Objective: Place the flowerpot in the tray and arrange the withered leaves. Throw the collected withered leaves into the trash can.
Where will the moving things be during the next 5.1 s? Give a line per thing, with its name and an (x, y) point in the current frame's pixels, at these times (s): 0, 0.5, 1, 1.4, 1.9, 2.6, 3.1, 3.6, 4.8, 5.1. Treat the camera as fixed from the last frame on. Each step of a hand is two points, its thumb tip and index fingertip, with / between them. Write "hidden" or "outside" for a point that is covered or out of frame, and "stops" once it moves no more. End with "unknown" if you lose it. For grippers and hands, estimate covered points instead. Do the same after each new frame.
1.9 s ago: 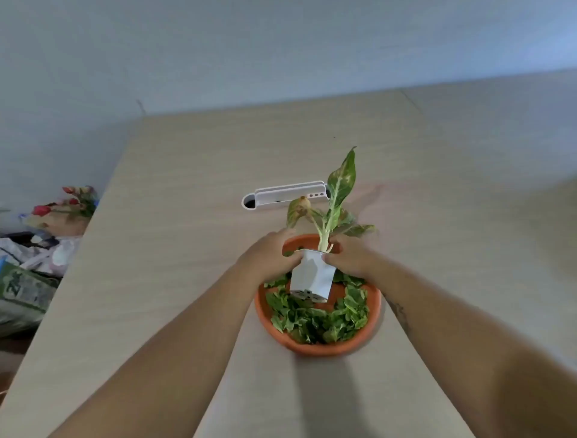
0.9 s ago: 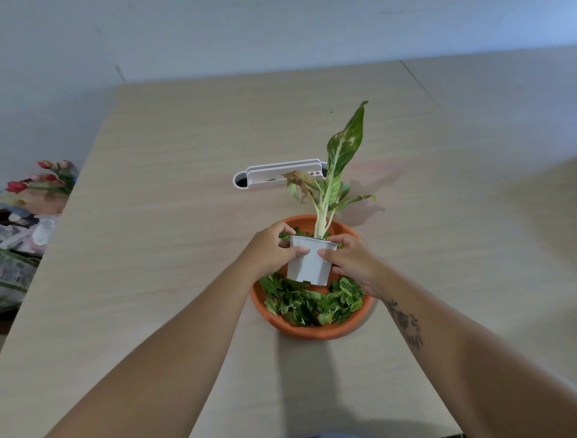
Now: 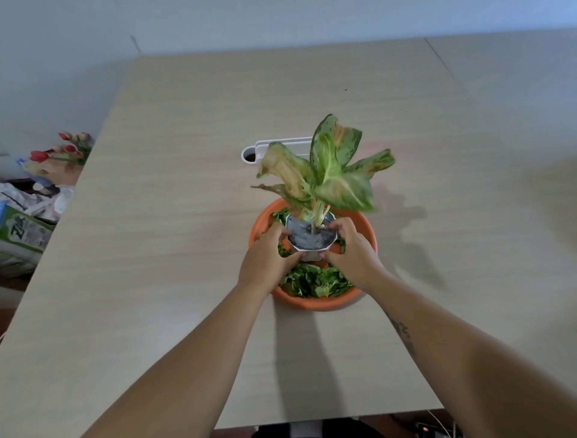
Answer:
large bunch of loose green leaves: (315, 281) (316, 277) (314, 279) (313, 281) (314, 278) (317, 268) (323, 266) (311, 271) outside outside
left hand: (308, 252)/(291, 234) (310, 289)/(290, 249) (302, 286)/(299, 256) (299, 284)/(304, 260) (291, 278)/(301, 267) (298, 267)/(296, 260) (300, 269)/(302, 263) (291, 279)/(291, 274) outside outside
right hand: (322, 252)/(327, 228) (320, 290)/(328, 256) (322, 292)/(318, 263) (327, 290)/(316, 269) (335, 282)/(321, 268) (342, 266)/(341, 262) (352, 258)/(349, 253) (337, 264)/(332, 257) outside outside

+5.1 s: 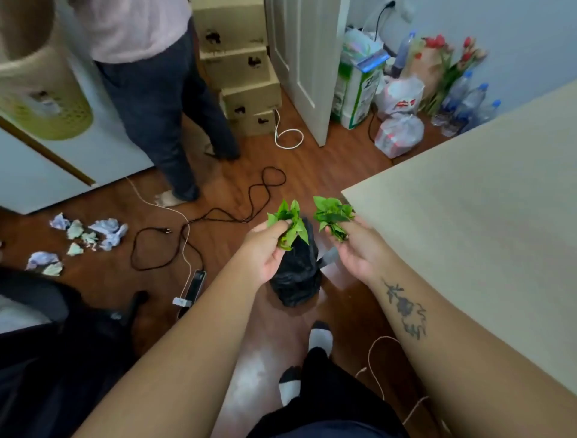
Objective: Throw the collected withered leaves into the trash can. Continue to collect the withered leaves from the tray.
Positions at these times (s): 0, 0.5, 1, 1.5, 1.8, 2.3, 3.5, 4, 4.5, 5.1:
large bunch of loose green leaves: (312, 220) (287, 232) (292, 254) stops
left hand: (290, 222)/(292, 216) (275, 233)/(277, 229) (285, 250)/(282, 249) (275, 223)/(272, 225) (278, 186)/(278, 186) (430, 226)/(434, 189) outside outside outside outside
right hand: (331, 217)/(329, 208) (298, 225)/(297, 219) (296, 250)/(298, 244) (296, 221)/(294, 220) (305, 184)/(302, 183) (480, 247)/(490, 233) outside outside outside outside

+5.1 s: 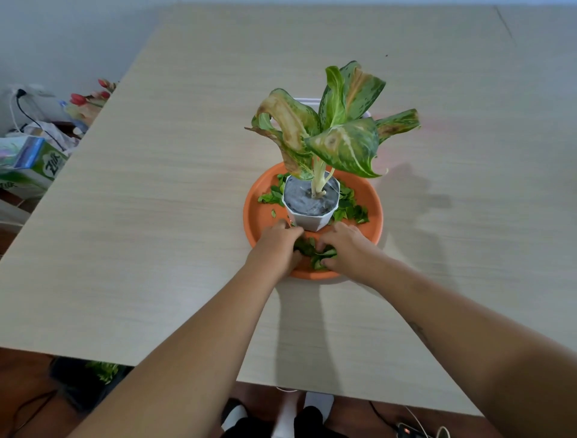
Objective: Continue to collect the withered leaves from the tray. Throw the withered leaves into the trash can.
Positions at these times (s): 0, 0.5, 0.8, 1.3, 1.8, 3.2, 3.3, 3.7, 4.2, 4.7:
small bunch of loose green leaves: (315, 252) (313, 249) (316, 235) (291, 234) (162, 269) (40, 382) (55, 374) (55, 379) hidden hidden
left hand: (298, 254)/(302, 238) (296, 251)/(299, 244) (295, 232)/(294, 227) (268, 232)/(266, 227) (133, 272)/(133, 270) (23, 398)/(20, 395) (41, 386)/(41, 383) (38, 393)/(36, 391) outside outside
right hand: (322, 265)/(317, 247) (328, 260)/(318, 255) (335, 234)/(335, 229) (307, 234)/(302, 228) (173, 267)/(169, 264) (47, 374)/(51, 370) (58, 369)/(63, 364) (65, 363)/(59, 366) outside outside

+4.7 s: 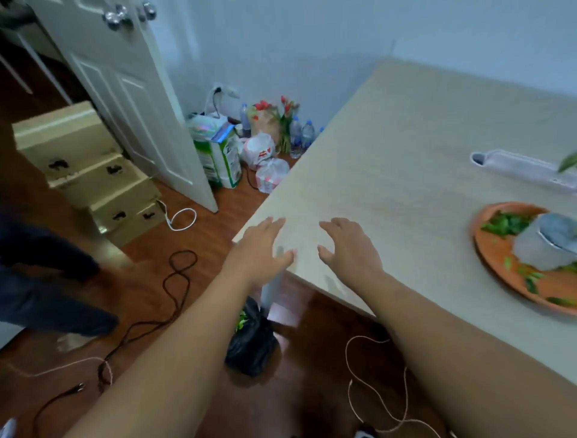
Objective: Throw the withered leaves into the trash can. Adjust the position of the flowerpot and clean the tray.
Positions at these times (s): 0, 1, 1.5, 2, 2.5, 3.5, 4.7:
white flowerpot with leafy plant: (547, 242) (547, 242) (547, 242) (547, 242) outside outside outside
left hand: (295, 249)/(283, 216) (516, 260)/(494, 243) (504, 251)/(489, 229) (529, 253)/(507, 222) outside outside/(555, 200) (575, 219)/(546, 191)
right hand: (320, 245)/(322, 221) (523, 290)/(511, 260) outside/(548, 282) outside/(562, 302) outside/(567, 299) (564, 285)/(545, 262) outside/(568, 265)

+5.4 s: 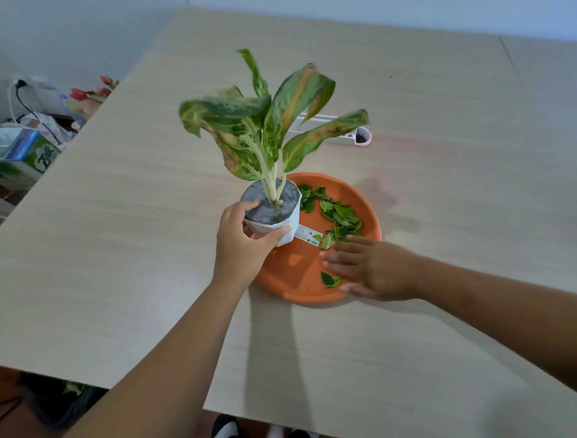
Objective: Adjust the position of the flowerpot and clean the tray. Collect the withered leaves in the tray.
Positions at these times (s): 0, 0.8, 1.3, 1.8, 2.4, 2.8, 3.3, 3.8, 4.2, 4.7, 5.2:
white flowerpot with leafy plant: (272, 210) (281, 210) (279, 205) (279, 205) (279, 205) (279, 205) (302, 195) (290, 197) (286, 198) (281, 200) (281, 200)
round orange tray: (313, 238) (313, 238) (293, 240) stops
bunch of loose green leaves: (340, 221) (339, 230) (324, 246) (324, 246) (319, 253) (324, 255) (316, 269) (309, 270) (308, 272) (306, 268) (302, 265)
left hand: (287, 229)/(261, 202) (292, 234)/(264, 202) (249, 267)/(219, 242) (228, 235)/(223, 212) (224, 236)/(225, 211) (234, 241)/(229, 212) (306, 219)/(292, 186) (295, 216)/(278, 199) (290, 216)/(275, 199) (296, 269)/(285, 241) (294, 279)/(299, 248)
right hand: (341, 282)/(331, 263) (330, 282)/(326, 258) (325, 269)/(330, 237) (300, 296)/(315, 262) (289, 311)/(279, 279) (284, 287)/(282, 258) (327, 253)/(331, 228) (322, 245)/(330, 214) (311, 246)/(317, 222) (312, 268)/(310, 241) (311, 284)/(309, 245)

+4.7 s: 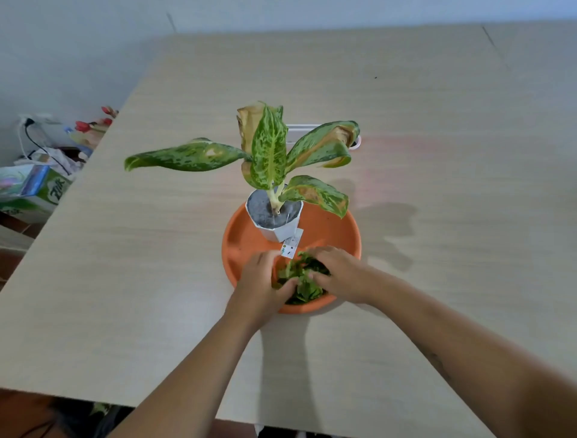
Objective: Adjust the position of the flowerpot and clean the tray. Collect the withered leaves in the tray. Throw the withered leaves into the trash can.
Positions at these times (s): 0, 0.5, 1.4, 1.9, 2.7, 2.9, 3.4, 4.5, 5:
bunch of loose green leaves: (303, 277) (300, 274) (290, 272) (296, 259) (294, 252) (286, 254) (210, 277) outside (4, 426)
left hand: (295, 279)/(282, 252) (294, 287)/(298, 257) (282, 288)/(285, 264) (282, 256)/(284, 256) (280, 258)/(283, 254) (272, 258)/(271, 254) (200, 277)/(204, 272) outside (13, 430)/(17, 426)
right hand: (310, 276)/(307, 250) (311, 291)/(307, 253) (304, 285)/(300, 256) (321, 252)/(317, 250) (307, 245)/(302, 246) (306, 247)/(299, 247) (237, 264)/(228, 261) outside (43, 401)/(41, 403)

